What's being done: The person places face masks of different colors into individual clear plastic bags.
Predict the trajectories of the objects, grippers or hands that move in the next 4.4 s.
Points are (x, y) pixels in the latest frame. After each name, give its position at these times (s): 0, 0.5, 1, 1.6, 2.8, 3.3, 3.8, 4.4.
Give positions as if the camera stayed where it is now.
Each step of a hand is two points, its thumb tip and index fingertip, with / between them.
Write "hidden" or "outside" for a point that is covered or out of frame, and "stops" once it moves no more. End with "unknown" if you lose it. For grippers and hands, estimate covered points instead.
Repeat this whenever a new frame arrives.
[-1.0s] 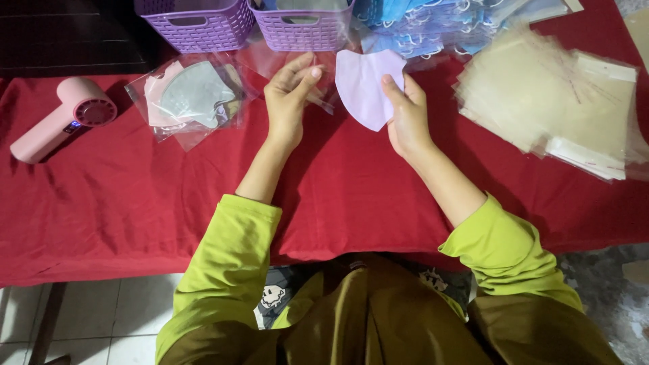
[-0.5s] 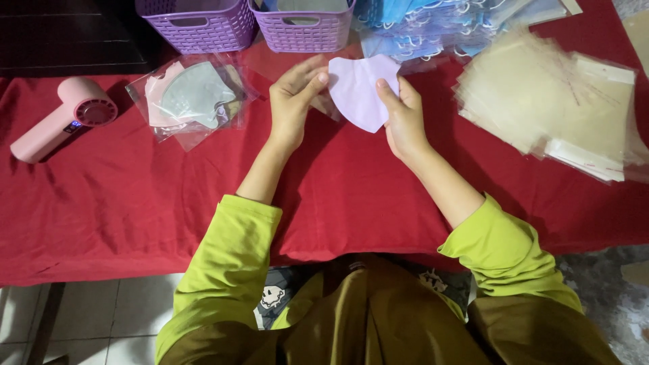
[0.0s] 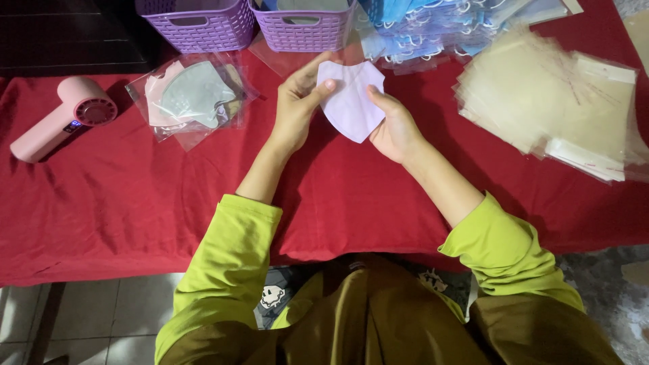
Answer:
lavender face mask: (351, 99) (347, 104) (340, 92) (340, 78) (335, 75) (335, 69) (320, 63) (341, 87)
clear plastic bag: (306, 59) (324, 72) (327, 84) (325, 79) (324, 79) (328, 76) (316, 71) (339, 86)
left hand: (334, 82)/(330, 52) (334, 88)/(336, 54) (332, 77)/(333, 79) (360, 93)/(356, 100) (332, 81)/(332, 77) (352, 94)/(347, 86) (323, 76)/(321, 76) (305, 69)/(291, 46)
right hand: (367, 85)/(351, 78) (362, 91)/(344, 89) (358, 90)/(349, 95) (359, 96)/(352, 98) (386, 76)/(388, 74) (359, 97)/(360, 87) (367, 88)/(371, 79) (368, 94)/(377, 72)

